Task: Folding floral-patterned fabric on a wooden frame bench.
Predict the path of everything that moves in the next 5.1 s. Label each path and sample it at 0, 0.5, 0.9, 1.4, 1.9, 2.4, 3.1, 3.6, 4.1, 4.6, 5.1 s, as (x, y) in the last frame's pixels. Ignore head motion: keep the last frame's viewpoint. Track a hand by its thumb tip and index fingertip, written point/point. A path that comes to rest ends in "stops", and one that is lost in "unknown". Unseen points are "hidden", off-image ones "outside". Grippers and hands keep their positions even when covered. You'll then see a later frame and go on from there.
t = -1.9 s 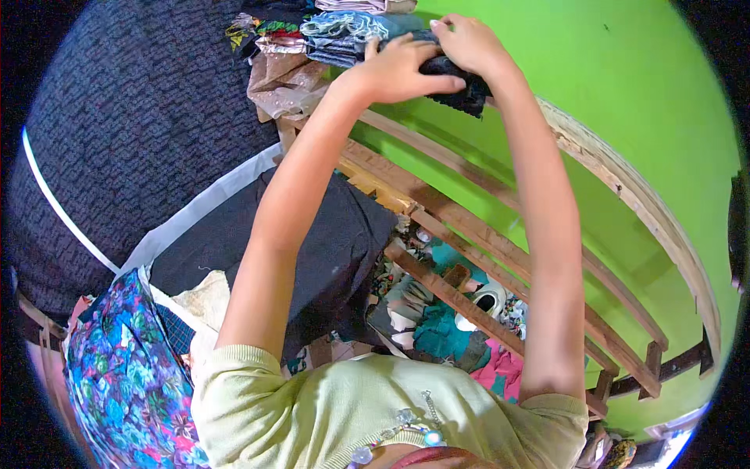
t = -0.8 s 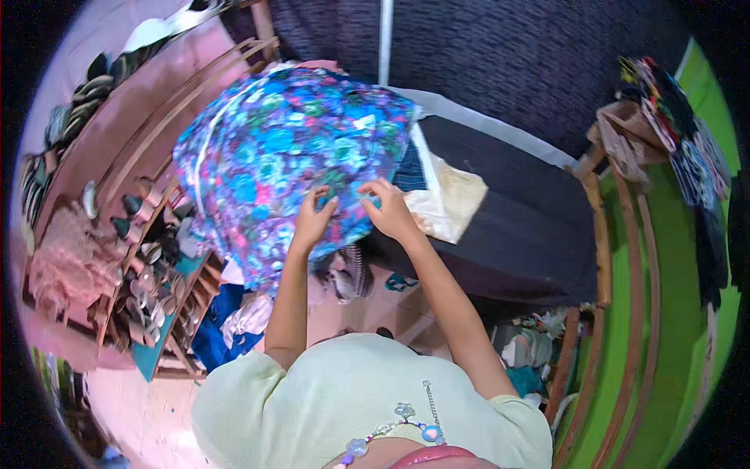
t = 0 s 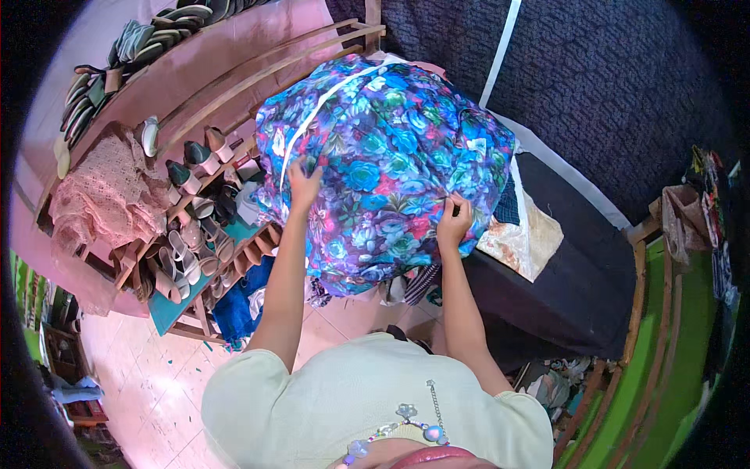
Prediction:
blue floral fabric: (381, 170) (384, 172) (382, 172) (396, 185) (408, 191) (423, 195) (488, 224) (495, 225) (496, 225) (494, 231) (534, 254)
left hand: (320, 168)/(304, 158) (323, 155)/(317, 155) (415, 186)/(409, 185) (457, 266)/(454, 259) (378, 203)/(378, 172) (472, 255)/(483, 243) (486, 242)/(489, 223) (579, 243)/(579, 240) (527, 226)/(511, 192) (502, 207)/(494, 196) (585, 240)/(584, 230)
right hand: (451, 199)/(452, 200) (457, 202)/(459, 205) (452, 203)/(455, 203) (469, 211)/(471, 206) (496, 215)/(502, 211) (476, 242)/(489, 211) (604, 248)/(601, 242) (610, 250)/(598, 238) (582, 249)/(592, 232) (594, 246)/(601, 232) (592, 266)/(597, 241)

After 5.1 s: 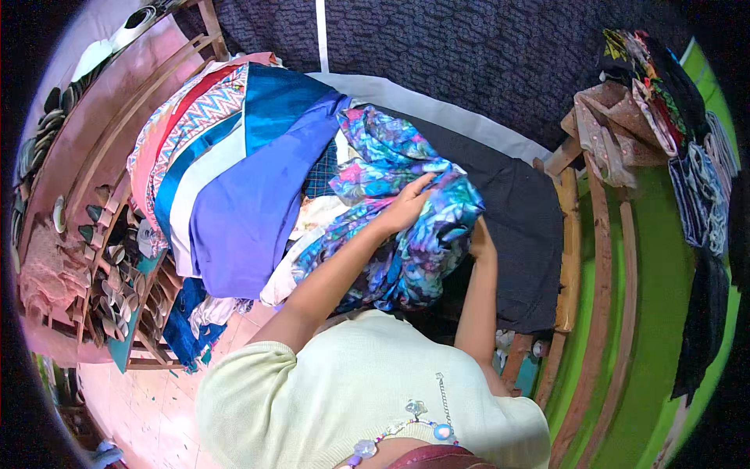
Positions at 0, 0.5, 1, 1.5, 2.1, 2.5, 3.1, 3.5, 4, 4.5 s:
blue floral fabric: (401, 217) (403, 224) (401, 220) (377, 205) (383, 203) (370, 193) (362, 190) (359, 192) (363, 197) (390, 211)
purple-blue satin fabric: (252, 205) (252, 205) (268, 194) (240, 146) (256, 158) (264, 161) (264, 130) (271, 137) (265, 128) (265, 128)
left hand: (432, 190)/(436, 176) (318, 190)/(290, 164) (281, 185)/(278, 177) (217, 67)/(222, 64) (294, 97)/(293, 84) (282, 161)/(289, 151) (265, 10)/(246, 12) (275, 123)/(272, 103) (344, 194)/(365, 175) (360, 120)/(378, 128)
right hand: (444, 222)/(456, 186) (471, 203)/(470, 194) (471, 200)/(470, 191) (415, 185)/(424, 172) (421, 200)/(432, 187) (400, 190)/(411, 174) (385, 186)/(391, 168) (379, 186)/(384, 166) (392, 194)/(410, 185) (499, 223)/(499, 217)

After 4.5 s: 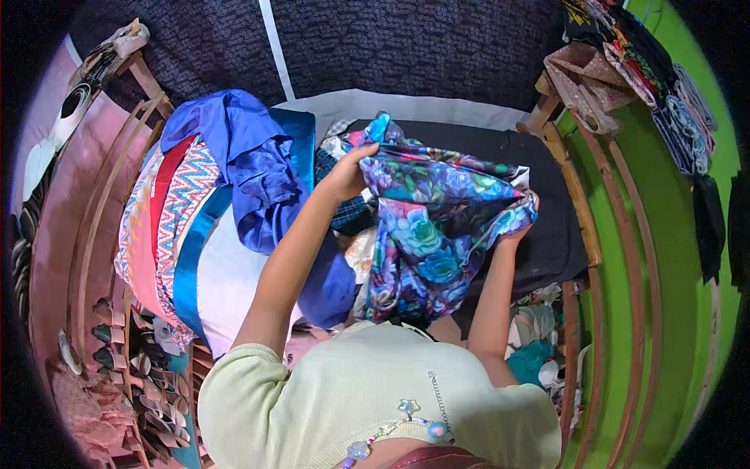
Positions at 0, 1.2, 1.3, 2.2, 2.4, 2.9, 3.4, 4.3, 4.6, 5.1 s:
blue floral fabric: (431, 223) (437, 216) (433, 206) (424, 210) (420, 210) (424, 207) (448, 172) (435, 200) (432, 184) (435, 177)
left hand: (376, 145)/(392, 147) (487, 170)/(478, 166) (499, 177)/(487, 164) (445, 224)/(417, 173) (411, 234)/(353, 199) (404, 219)/(390, 211) (434, 106)/(431, 83) (430, 186)/(417, 175) (419, 83)/(414, 90) (436, 195)/(411, 161)
right hand: (523, 197)/(521, 192) (529, 170)/(508, 152) (524, 176)/(506, 162) (516, 175)/(524, 169) (490, 193)/(502, 183) (485, 198)/(487, 188) (497, 200)/(496, 180) (466, 187)/(469, 196) (473, 186)/(477, 196) (472, 191)/(476, 194)

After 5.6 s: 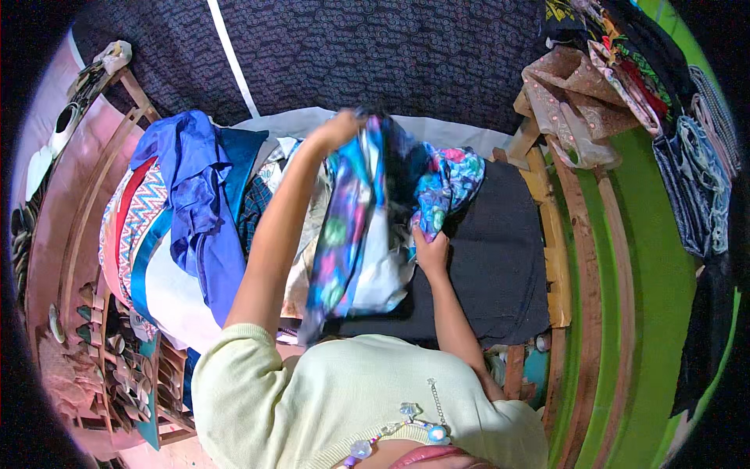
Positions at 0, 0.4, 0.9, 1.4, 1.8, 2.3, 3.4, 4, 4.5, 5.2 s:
blue floral fabric: (375, 205) (404, 179) (390, 183) (389, 137) (395, 157) (424, 193) (375, 227) (351, 249) (345, 263) (342, 267)
left hand: (366, 121)/(362, 123) (389, 133)/(376, 130) (335, 186)/(322, 164) (304, 160)/(302, 152) (326, 193)/(307, 172) (331, 74)/(337, 76) (255, 210)/(262, 203) (241, 289)/(237, 285) (243, 310)/(237, 306) (233, 314)/(229, 315)
right hand: (416, 229)/(425, 231) (423, 229)/(432, 231) (391, 224)/(408, 236) (443, 86)/(430, 86) (484, 129)/(479, 119) (495, 240)/(490, 218) (498, 258)/(495, 252) (472, 309)/(498, 302) (471, 352)/(484, 347) (506, 353)/(510, 345)

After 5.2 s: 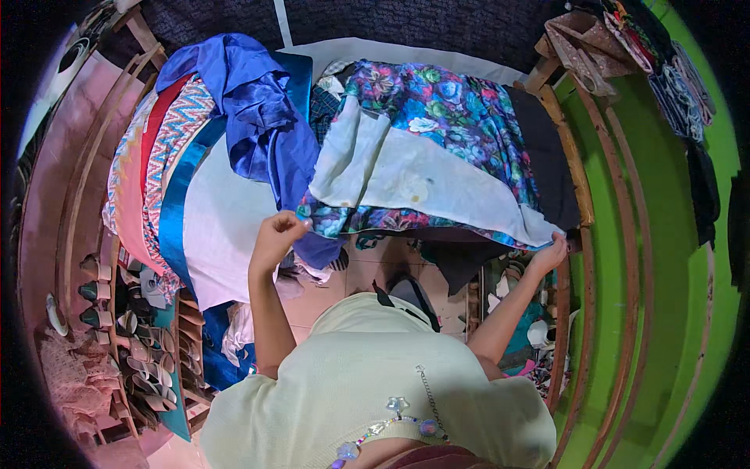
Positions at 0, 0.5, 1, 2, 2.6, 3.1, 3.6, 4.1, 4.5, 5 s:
blue floral fabric: (428, 158) (431, 155) (424, 152) (442, 145) (420, 149) (416, 158) (421, 166) (431, 155) stops
left hand: (307, 226)/(300, 228) (325, 185)/(314, 181) (322, 187)/(316, 191) (327, 208)/(319, 208) (308, 213)/(301, 216) (311, 211)/(297, 210) (294, 220)/(284, 216) (316, 209)/(304, 212) (313, 198)/(314, 203) (311, 193)/(314, 196)
right hand: (559, 237)/(559, 232) (529, 208)/(541, 203) (461, 219)/(453, 207) (538, 153)/(550, 150) (364, 94)/(356, 86) (380, 73)/(377, 62) (365, 82)/(365, 77) (327, 198)/(322, 189) (322, 199)/(323, 193) (342, 220)/(334, 204)

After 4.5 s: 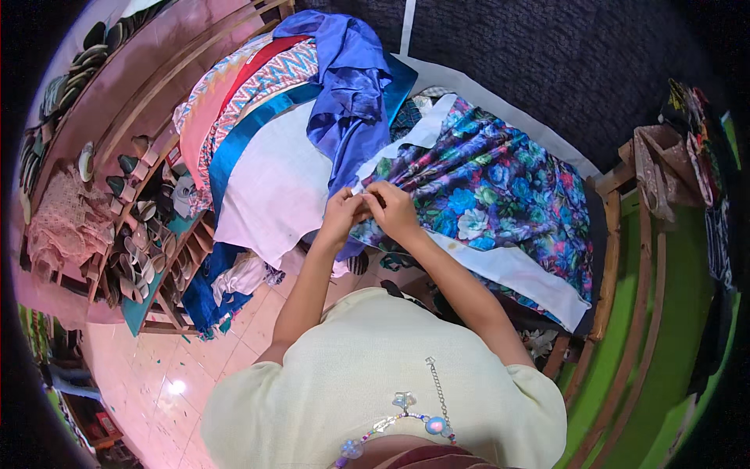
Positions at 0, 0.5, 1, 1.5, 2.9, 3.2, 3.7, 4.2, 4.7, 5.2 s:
left hand: (362, 192)/(361, 196) (363, 186)/(364, 191) (357, 138)/(364, 139) (343, 148)/(346, 150) (339, 137)/(343, 140) (340, 145)/(343, 148) (338, 172)/(339, 174) (352, 195)/(352, 199) (335, 221)/(328, 218) (333, 213)/(325, 209)
right hand: (369, 195)/(372, 191) (378, 222)/(377, 205) (457, 226)/(471, 208) (547, 271)/(559, 263) (586, 294)/(589, 278) (595, 315)/(603, 304) (568, 323)/(571, 315) (575, 306)/(578, 321) (572, 307)/(579, 325) (574, 314)/(576, 324)

